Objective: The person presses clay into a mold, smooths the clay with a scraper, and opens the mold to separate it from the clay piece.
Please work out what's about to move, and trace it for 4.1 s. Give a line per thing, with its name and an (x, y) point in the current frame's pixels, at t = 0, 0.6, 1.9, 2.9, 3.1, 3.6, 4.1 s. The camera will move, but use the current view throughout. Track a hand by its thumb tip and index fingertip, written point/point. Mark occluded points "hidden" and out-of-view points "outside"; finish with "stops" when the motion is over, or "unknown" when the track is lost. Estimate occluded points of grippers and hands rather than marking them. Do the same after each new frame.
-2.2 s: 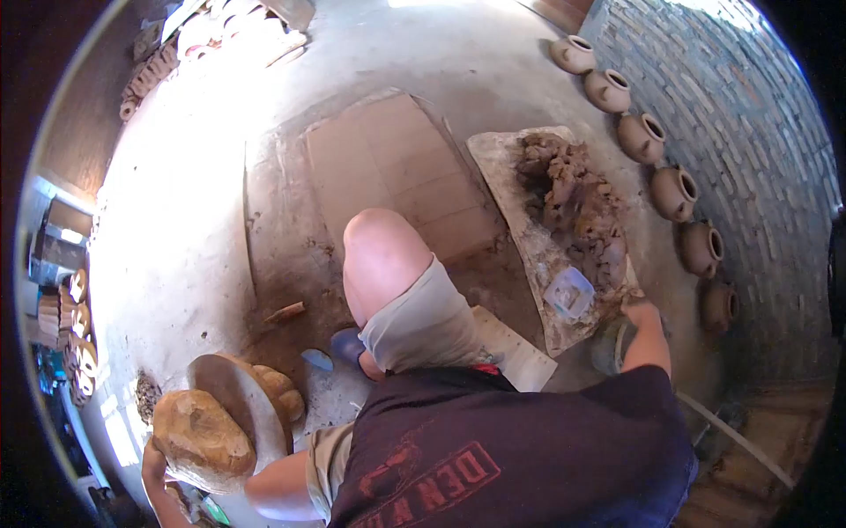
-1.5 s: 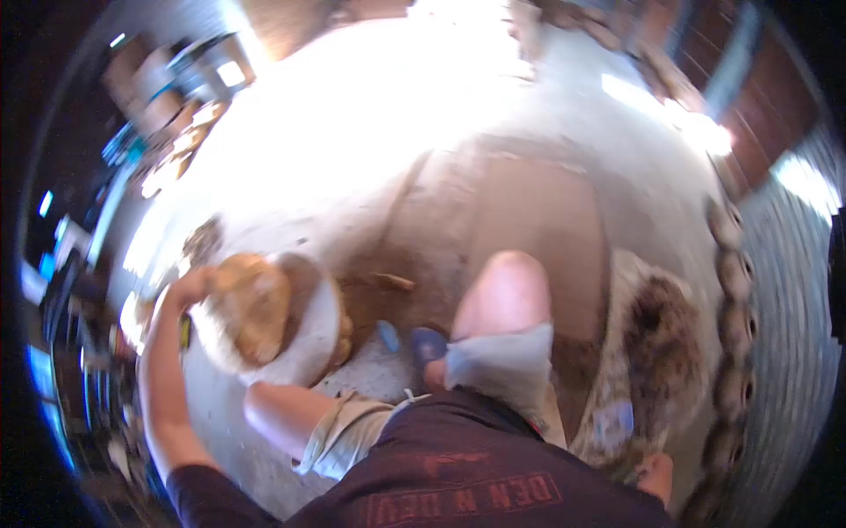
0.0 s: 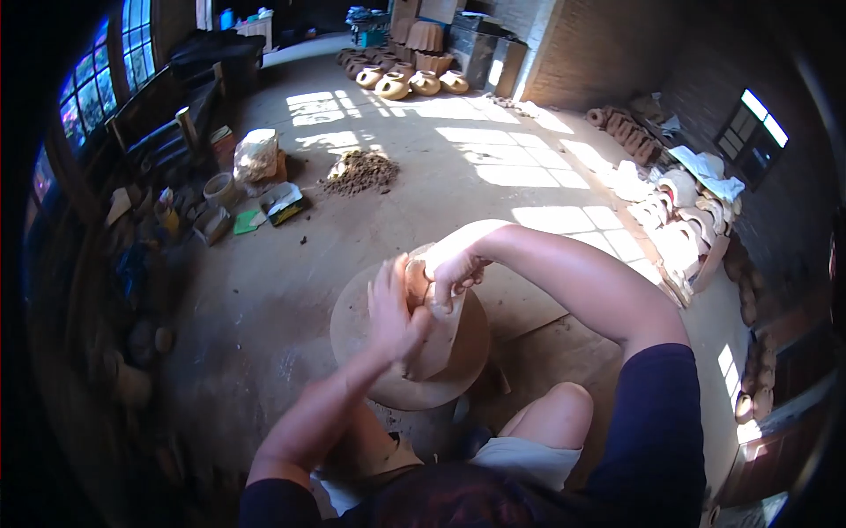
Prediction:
plaster mold half (first): (420, 330) (406, 324) (435, 315) (437, 266) (442, 276) (462, 314) (469, 301)
plaster mold half (second): (447, 327) (452, 312) (475, 304) (430, 297) (436, 305) (432, 312) (438, 312)
round pottery turntable: (410, 346) (406, 353) (417, 352) (422, 342) (423, 343) (437, 333) (434, 347)
left hand: (439, 312)/(403, 261) (392, 309)/(385, 240) (441, 328)/(402, 259) (445, 310)/(400, 247) (427, 312)/(412, 242) (411, 293)/(402, 238) (458, 309)/(428, 252)
right hand: (452, 310)/(455, 291) (461, 308)/(460, 289) (471, 304)/(446, 286) (455, 304)/(440, 299) (462, 300)/(441, 288) (462, 271)/(461, 269) (508, 380)/(512, 368)

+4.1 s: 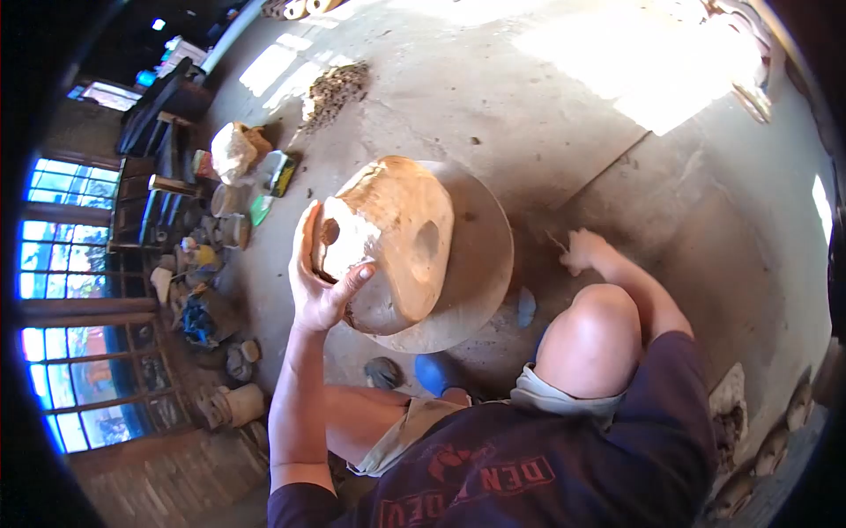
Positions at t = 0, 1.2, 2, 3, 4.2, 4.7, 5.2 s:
plaster mold half (first): (400, 238) (419, 333) (412, 313) (370, 318) (372, 267) (375, 337) (308, 446)
plaster mold half (second): (354, 280) (350, 274) (342, 264) (338, 282) (331, 220) stops
wooden-handled scraper: (562, 247) (527, 330) (493, 319) (607, 263) (598, 263) stops
left hand: (372, 270)/(320, 204) (430, 326)/(446, 268) (427, 314)/(451, 259) (426, 368)/(427, 326) (326, 292)/(340, 269) (299, 347)/(327, 320) (299, 440)/(310, 421)
right hand: (569, 259)/(572, 242) (541, 390)/(547, 360) (497, 369)/(491, 374) (563, 295)/(569, 288) (463, 198)/(446, 192) (490, 281)/(467, 262) (341, 354)/(338, 331)

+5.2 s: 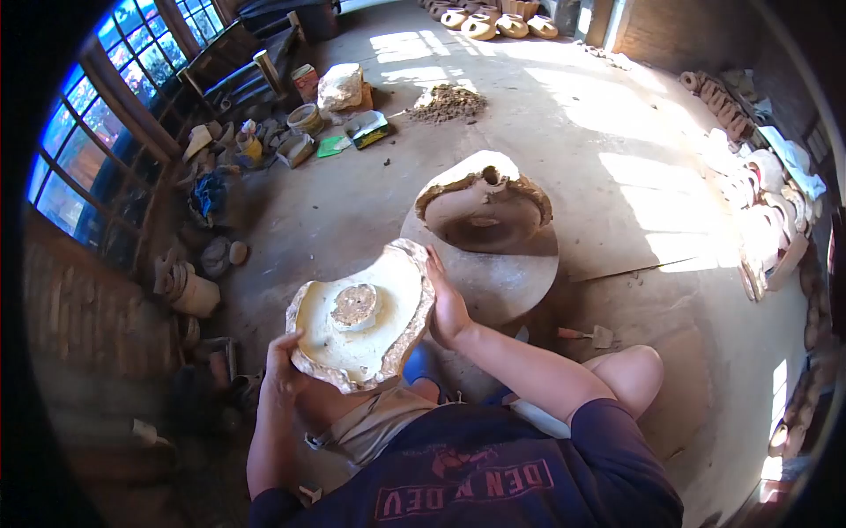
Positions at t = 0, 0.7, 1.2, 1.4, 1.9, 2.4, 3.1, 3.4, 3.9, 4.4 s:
plaster mold half (first): (360, 317) (282, 277) (307, 276) (310, 281) (317, 291) (353, 282) stops
plaster mold half (second): (478, 172) (478, 172) (478, 172) (478, 172) (478, 172) (478, 172) (457, 218) (464, 227) (462, 237) (427, 309)
ring-shaped clay vessel: (485, 215) (485, 215) (485, 215) (485, 215) (485, 215) (485, 215) (487, 223) (491, 229) (490, 231) (447, 267)
round pottery turntable: (482, 264) (482, 264) (482, 264) (477, 261) (477, 261) (484, 245) stops
left hand: (300, 330)/(319, 321) (277, 286)/(267, 287) (297, 291)/(284, 305) (299, 302)/(299, 297) (310, 319)/(315, 316) (317, 212)/(316, 212) (484, 154)/(490, 154) (470, 143)/(467, 152) (437, 163)/(448, 176) (397, 221)/(415, 224)
right hand: (432, 262)/(420, 252) (511, 358)/(517, 348) (524, 337)/(521, 346) (521, 316)/(515, 330) (535, 298)/(528, 309) (528, 274)/(516, 286) (504, 270)/(462, 291) (517, 267)/(476, 287) (528, 258)/(489, 268) (520, 263)/(493, 270)

